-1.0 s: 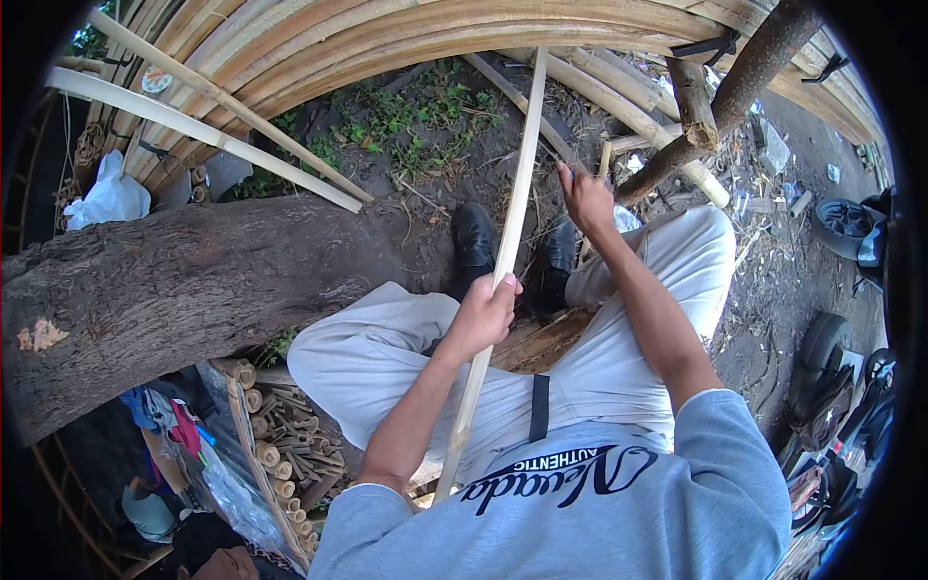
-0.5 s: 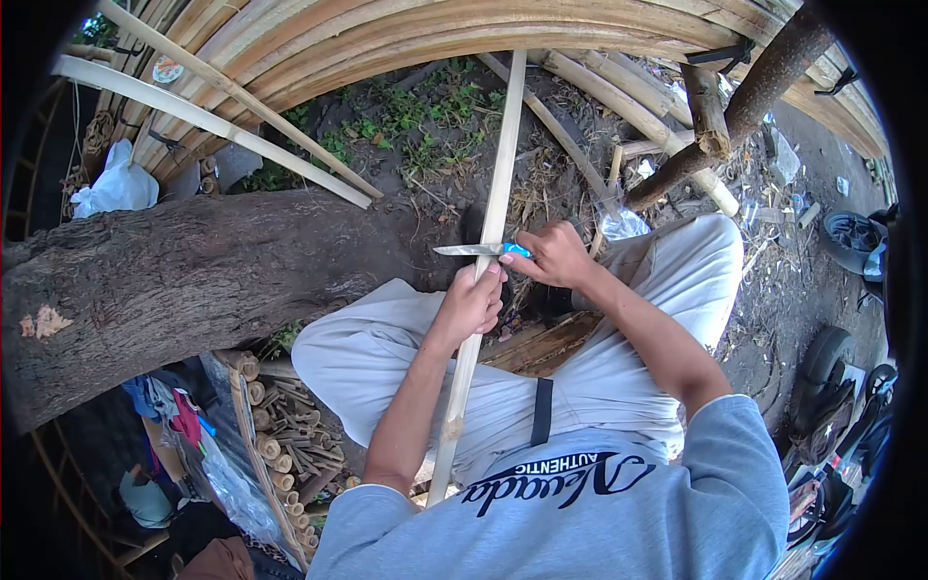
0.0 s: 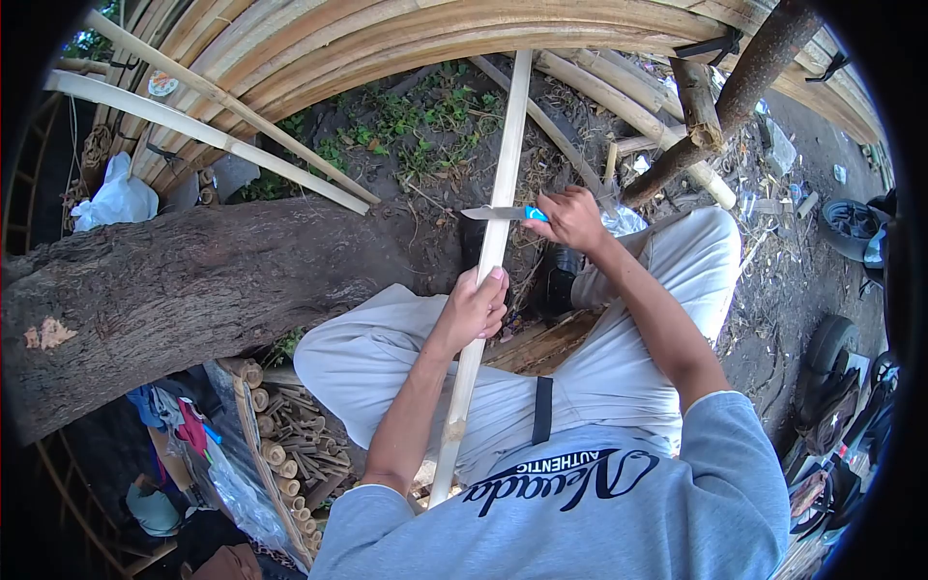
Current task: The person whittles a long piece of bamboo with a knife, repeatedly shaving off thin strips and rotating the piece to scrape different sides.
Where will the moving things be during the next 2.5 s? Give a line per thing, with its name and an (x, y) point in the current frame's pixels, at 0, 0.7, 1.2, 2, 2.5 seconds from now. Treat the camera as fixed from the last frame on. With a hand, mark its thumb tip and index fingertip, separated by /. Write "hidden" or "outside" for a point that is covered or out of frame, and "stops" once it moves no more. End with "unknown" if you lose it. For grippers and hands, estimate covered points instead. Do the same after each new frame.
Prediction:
knife with blue handle: (523, 213) (529, 195) (532, 209) (513, 233) (573, 165)
right hand: (520, 230)/(548, 218) (539, 196)/(553, 211) (535, 221)/(560, 217) (516, 245)/(539, 238) (560, 175)/(579, 191)

